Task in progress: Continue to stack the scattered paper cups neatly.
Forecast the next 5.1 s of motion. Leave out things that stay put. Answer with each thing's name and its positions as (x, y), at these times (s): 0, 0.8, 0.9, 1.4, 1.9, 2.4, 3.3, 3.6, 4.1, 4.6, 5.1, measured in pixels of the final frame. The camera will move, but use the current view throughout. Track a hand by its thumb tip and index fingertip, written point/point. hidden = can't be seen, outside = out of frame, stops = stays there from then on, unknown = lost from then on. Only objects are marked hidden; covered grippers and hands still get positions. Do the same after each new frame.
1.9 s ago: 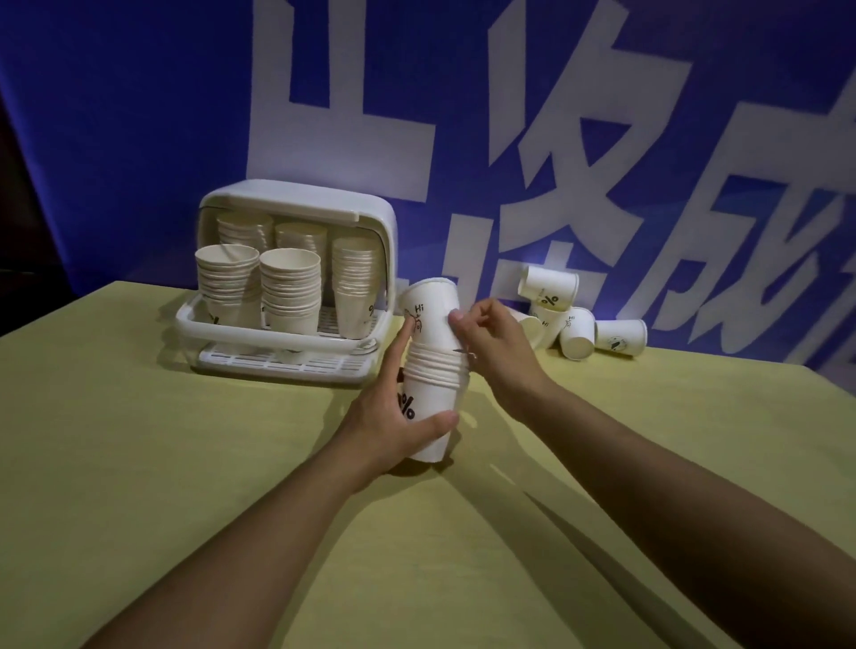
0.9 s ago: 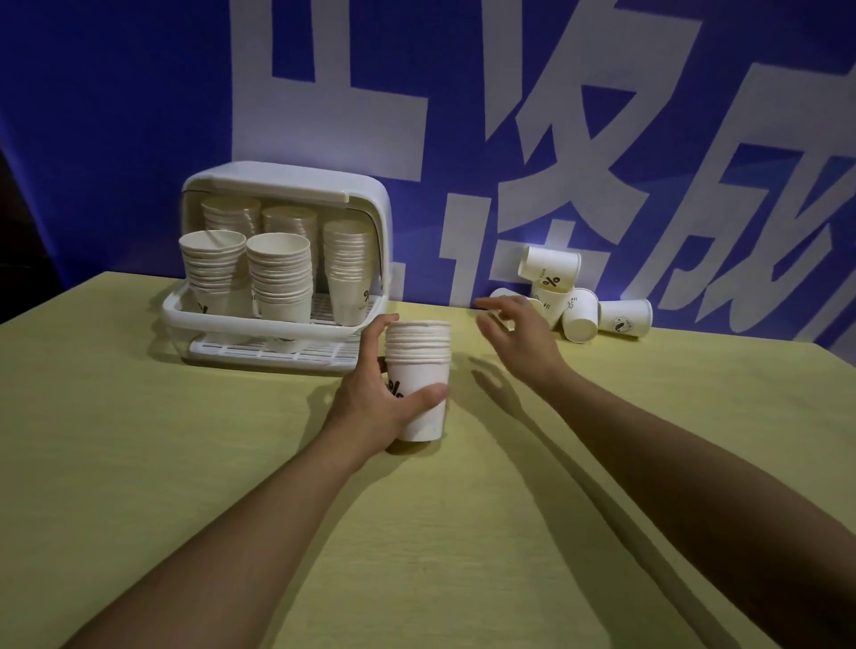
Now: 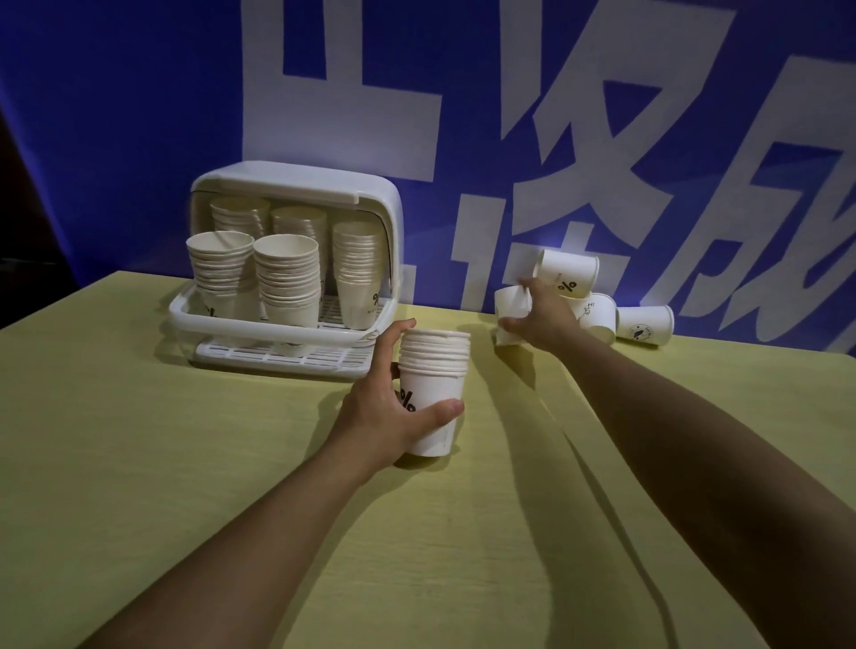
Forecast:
stack of white paper cups: (432, 393) (541, 437) (564, 426) (569, 393) (551, 379) (556, 380) (578, 403) (584, 417) (581, 414) (566, 387) (565, 390)
white paper cup with rabbit drawing: (512, 310) (740, 347) (769, 349) (760, 349) hidden hidden hidden hidden hidden hidden hidden
white paper cup with blue logo: (645, 324) (645, 324) (645, 324) (645, 324) (645, 324) (631, 323) (644, 317) (606, 331) (601, 338) (572, 328) hidden
white paper cup with rabbit drawing: (599, 318) (599, 318) (599, 318) (599, 318) (599, 318) (599, 318) (599, 318) (599, 318) (599, 318) (599, 318) (675, 332)
left hand: (462, 401)/(414, 316) (562, 447)/(547, 343) (584, 439)/(566, 331) (595, 402)/(547, 308) (583, 386)/(528, 308) (582, 384)/(532, 310) (594, 399)/(564, 326) (600, 413)/(587, 341) (601, 412)/(579, 336) (583, 383)/(546, 318) (584, 387)/(544, 316)
right hand: (498, 322)/(518, 282) (614, 344)/(648, 327) (624, 342)/(670, 314) (609, 352)/(608, 329) (633, 327)/(625, 310) (624, 338)/(632, 293) (652, 311)/(690, 293) (619, 347)/(640, 332) (628, 348)/(633, 319) (617, 340)/(629, 319) (653, 334)/(674, 327)

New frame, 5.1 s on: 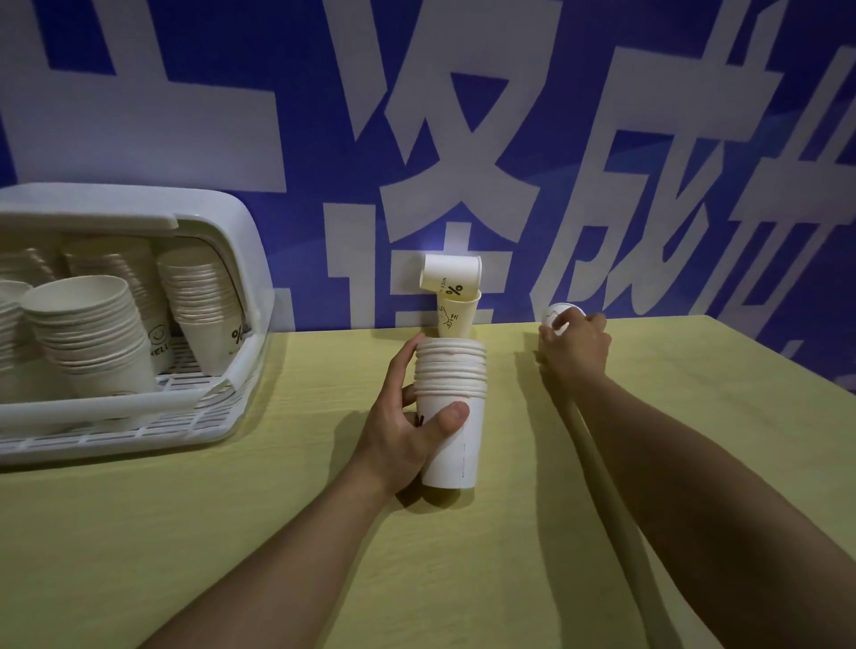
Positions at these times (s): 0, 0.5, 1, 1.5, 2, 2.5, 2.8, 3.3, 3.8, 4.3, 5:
stack of white paper cups: (451, 413) (461, 431) (472, 451) (455, 422) (423, 386) (431, 394) (434, 395) (462, 423) (482, 451) (467, 428) (428, 380)
white paper cup with rabbit drawing: (562, 321) (523, 337) (521, 348) (477, 348) hidden hidden hidden hidden hidden hidden hidden
white paper cup with percent sign: (451, 276) (451, 276) (451, 276) (451, 276) (451, 276) (443, 272) (467, 242) (524, 336) (526, 342) (475, 351) hidden
left hand: (466, 410)/(422, 332) (475, 424)/(449, 343) (490, 440)/(476, 368) (475, 417)/(429, 340) (450, 391)/(371, 319) (456, 392)/(386, 318) (457, 394)/(388, 318) (478, 423)/(435, 334) (499, 451)/(478, 359) (490, 430)/(441, 336) (455, 386)/(376, 322)
right hand: (543, 327)/(561, 316) (526, 349)/(562, 317) (502, 365)/(526, 306) (490, 364)/(482, 337) (460, 311)/(462, 287) (441, 289)/(451, 245) (455, 263)/(483, 223) (525, 346)/(553, 348) (516, 349)/(565, 296) (500, 358)/(482, 341) (456, 312)/(495, 281)

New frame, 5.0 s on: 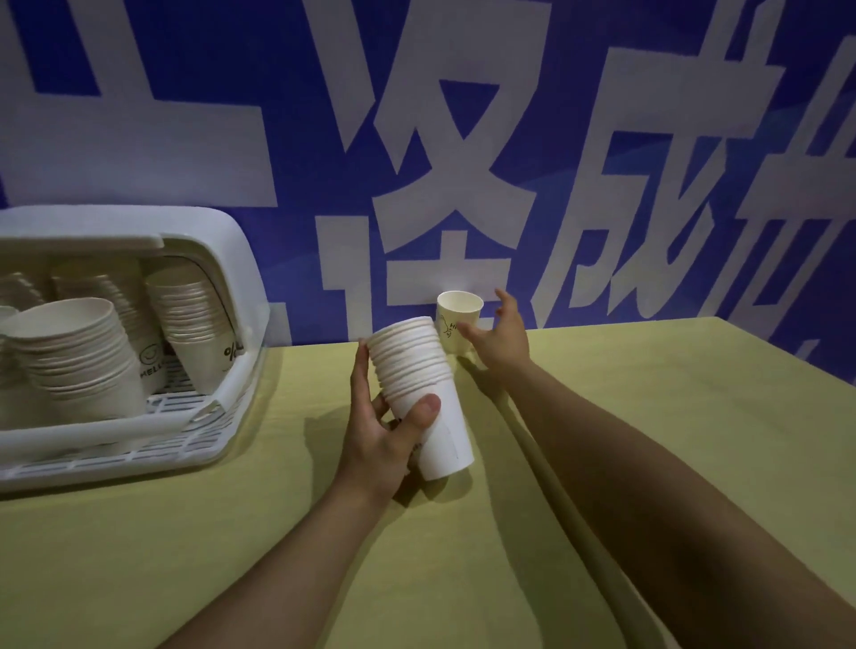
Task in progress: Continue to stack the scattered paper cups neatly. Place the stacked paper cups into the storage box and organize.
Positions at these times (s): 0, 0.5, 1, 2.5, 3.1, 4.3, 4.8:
stack of white paper cups: (421, 397) (422, 400) (470, 444) (139, 328) (141, 354) (142, 351) (149, 353)
cream paper cup with doodle: (457, 321) (475, 312) (484, 303) hidden hidden hidden hidden
stack of white paper cups: (16, 371) (16, 371) (16, 371) outside outside outside outside
left hand: (449, 405)/(367, 338) (447, 402)/(366, 336) (505, 444)/(410, 328) outside (72, 382)/outside (55, 388)/outside (23, 367)/outside
right hand: (453, 323)/(493, 289) (464, 306)/(500, 281) (481, 289)/(508, 250) (110, 325)/(195, 244) (123, 365)/(184, 288) (152, 368)/(174, 295) (160, 312)/(189, 268)

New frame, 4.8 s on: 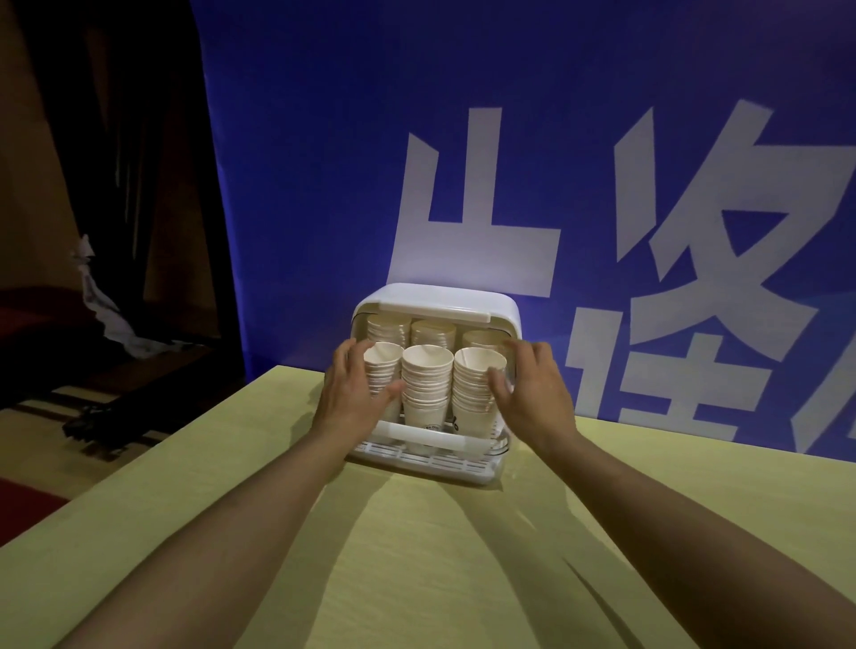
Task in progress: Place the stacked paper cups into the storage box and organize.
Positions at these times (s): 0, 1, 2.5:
clear storage box lid with white handle: (435, 313) (433, 343) (428, 379)
left hand: (401, 384)/(370, 343) (367, 385)/(383, 343) (378, 434)/(385, 405)
right hand: (488, 366)/(505, 339) (496, 422)/(502, 361) (478, 468)/(471, 414)

